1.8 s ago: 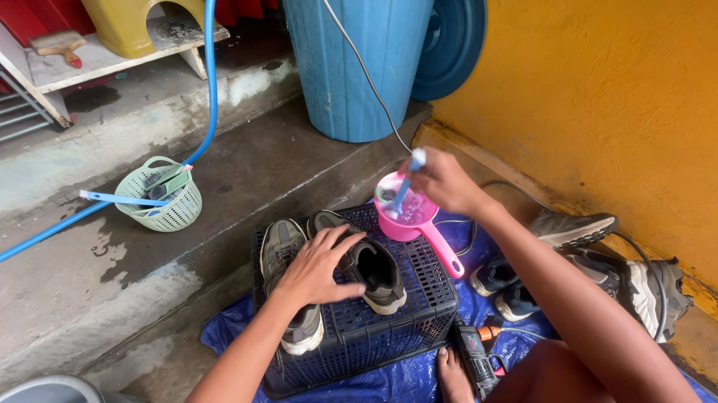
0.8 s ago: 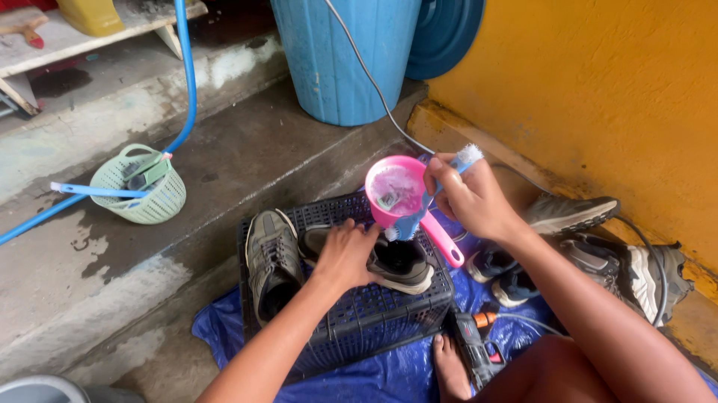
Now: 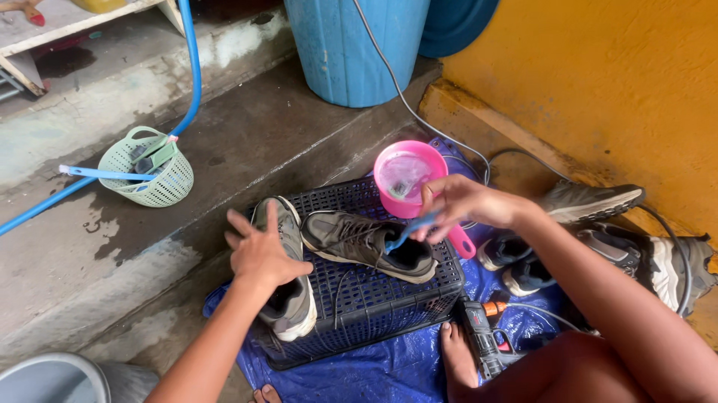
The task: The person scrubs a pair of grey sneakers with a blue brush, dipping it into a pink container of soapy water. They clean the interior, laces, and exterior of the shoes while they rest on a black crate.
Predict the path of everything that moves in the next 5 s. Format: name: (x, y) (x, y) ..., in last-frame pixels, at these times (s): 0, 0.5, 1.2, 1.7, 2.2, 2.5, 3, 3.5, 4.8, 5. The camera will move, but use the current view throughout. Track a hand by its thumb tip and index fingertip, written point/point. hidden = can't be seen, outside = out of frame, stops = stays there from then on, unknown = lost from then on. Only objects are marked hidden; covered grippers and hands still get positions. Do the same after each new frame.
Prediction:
blue long-handled brush: (420, 224) (374, 224) stops
grey sneaker with loose laces: (366, 243) (362, 243) (317, 279) (330, 269) (340, 264) (343, 246) (344, 239) (346, 246) stops
grey sneaker: (285, 266) (276, 204) (288, 199) stops
left hand: (317, 272)/(268, 204) (265, 219)/(284, 180) (334, 264)/(343, 221) (333, 295)/(340, 256) (338, 278)/(354, 236) (342, 261)/(354, 226) (342, 261)/(346, 233) (342, 265)/(351, 230) (339, 268)/(344, 236) (340, 265)/(345, 235)
right hand: (427, 225)/(420, 220) (392, 273)/(410, 234) (365, 273)/(343, 265) (391, 176)/(396, 176) (381, 169)/(385, 181) (384, 182)/(383, 186) (389, 173)/(388, 183) (371, 189)/(369, 195) (390, 173)/(386, 186) (383, 158)/(382, 172)

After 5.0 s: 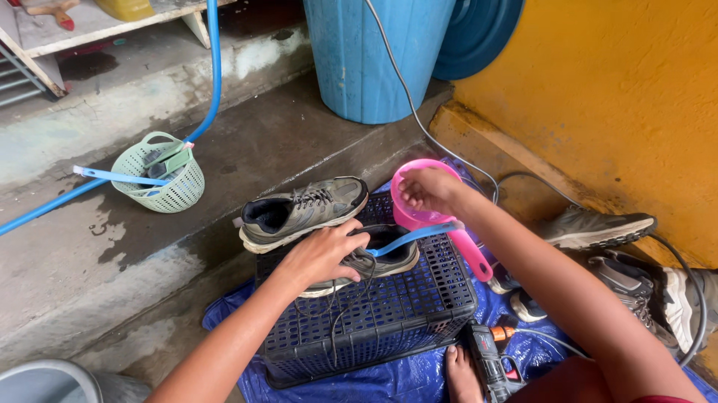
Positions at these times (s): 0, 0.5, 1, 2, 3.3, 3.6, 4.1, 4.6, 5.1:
blue long-handled brush: (413, 235) (403, 240) (414, 235) (387, 243) (372, 248) (380, 240) (381, 252) (375, 244) (375, 247)
left hand: (355, 282)/(361, 251) (362, 286)/(356, 219) (354, 289)/(343, 232) (351, 282)/(342, 236) (350, 285)/(344, 234) (350, 287)/(344, 233) (349, 294)/(345, 235) (345, 303)/(341, 233) (347, 304)/(340, 241)
right hand: (401, 176)/(399, 189) (405, 239)/(404, 234) (427, 224)/(424, 219) (367, 260)/(364, 262) (369, 249)/(367, 251) (375, 235)/(376, 238) (380, 255)/(377, 259) (374, 237)/(388, 246) (373, 256)/(375, 258)

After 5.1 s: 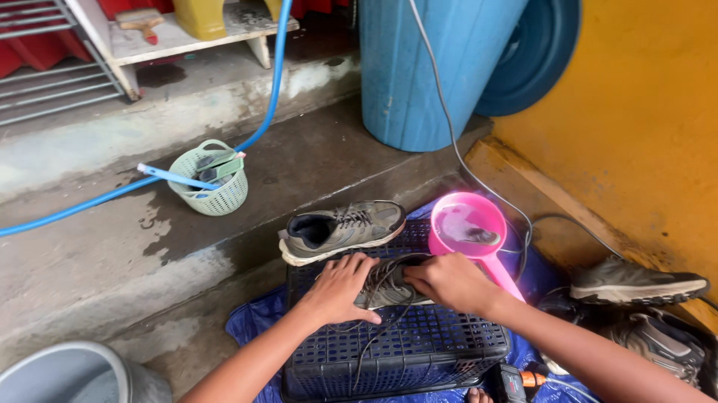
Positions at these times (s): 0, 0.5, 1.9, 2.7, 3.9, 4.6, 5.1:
right hand: (411, 283)/(412, 284) (418, 281)/(414, 288) (435, 272)/(428, 271) (430, 271)/(425, 270) (430, 274)/(426, 274) (433, 270)/(427, 267) (414, 281)/(408, 280)

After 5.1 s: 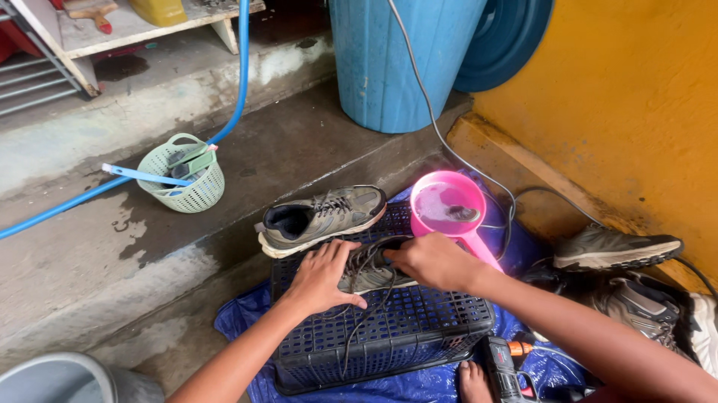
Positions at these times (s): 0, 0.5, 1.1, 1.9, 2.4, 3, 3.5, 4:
blue long-handled brush: (393, 260) (411, 250) (398, 253) (418, 246) (395, 255) (409, 244) (392, 259) (406, 255)
right hand: (396, 264)/(390, 264) (418, 253)/(414, 251) (404, 257)/(404, 263) (438, 239)/(428, 239) (399, 256)/(395, 254) (419, 237)/(417, 236) (393, 259)/(390, 259) (416, 252)/(410, 255)

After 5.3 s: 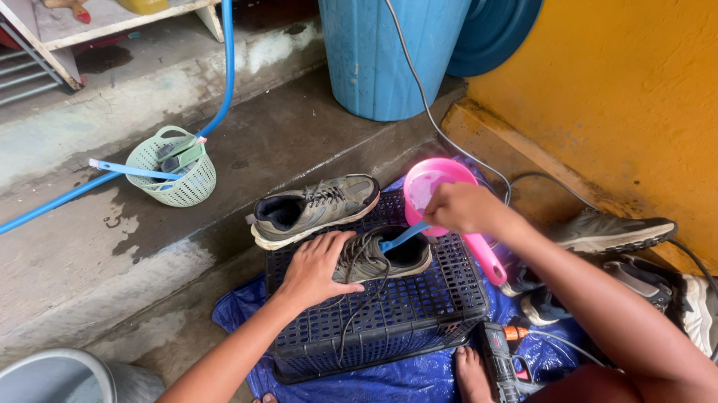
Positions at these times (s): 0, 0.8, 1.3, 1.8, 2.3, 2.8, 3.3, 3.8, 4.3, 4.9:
blue long-handled brush: (411, 232) (399, 234) (382, 249) (392, 246) (391, 238) (383, 251) (400, 237) (387, 238) (394, 247) (403, 233)
right hand: (426, 216)/(421, 218) (405, 225)/(404, 226) (383, 252)/(377, 252) (397, 247)/(397, 253) (398, 238)/(403, 238) (383, 253)/(383, 259) (401, 241)/(395, 240) (390, 243)/(384, 239) (385, 250)/(379, 253) (404, 237)/(398, 233)

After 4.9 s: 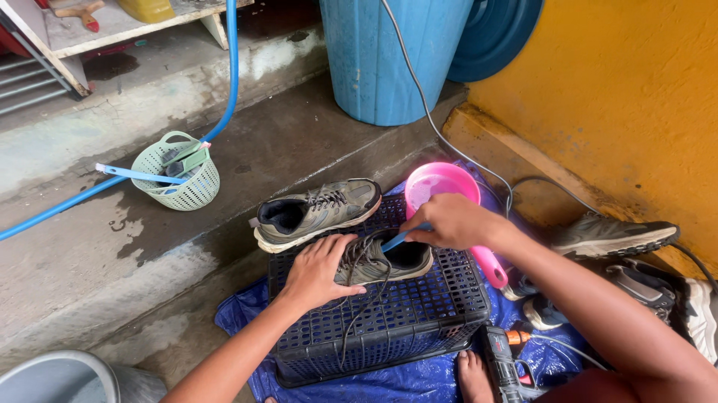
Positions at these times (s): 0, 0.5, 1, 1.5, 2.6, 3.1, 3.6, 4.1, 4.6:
blue long-handled brush: (404, 236) (388, 250) (390, 241) (386, 248) (395, 237) (369, 258) (364, 268) (357, 260) (366, 265)
grey sneaker with loose laces: (366, 260) (364, 260) (361, 265) (368, 283) (402, 285) (384, 278) stops
left hand: (364, 291)/(354, 237) (362, 289)/(354, 237) (376, 300)/(331, 259) (383, 314)/(336, 241) (379, 308)/(369, 223) (356, 311)/(343, 249) (350, 309)/(341, 250) stops
right hand: (405, 240)/(399, 236) (384, 255)/(382, 259) (403, 230)/(419, 237) (407, 244)/(420, 259) (407, 232)/(401, 228) (381, 249)/(378, 252) (374, 260)/(375, 262) (367, 251)/(366, 254) (381, 251)/(387, 256)

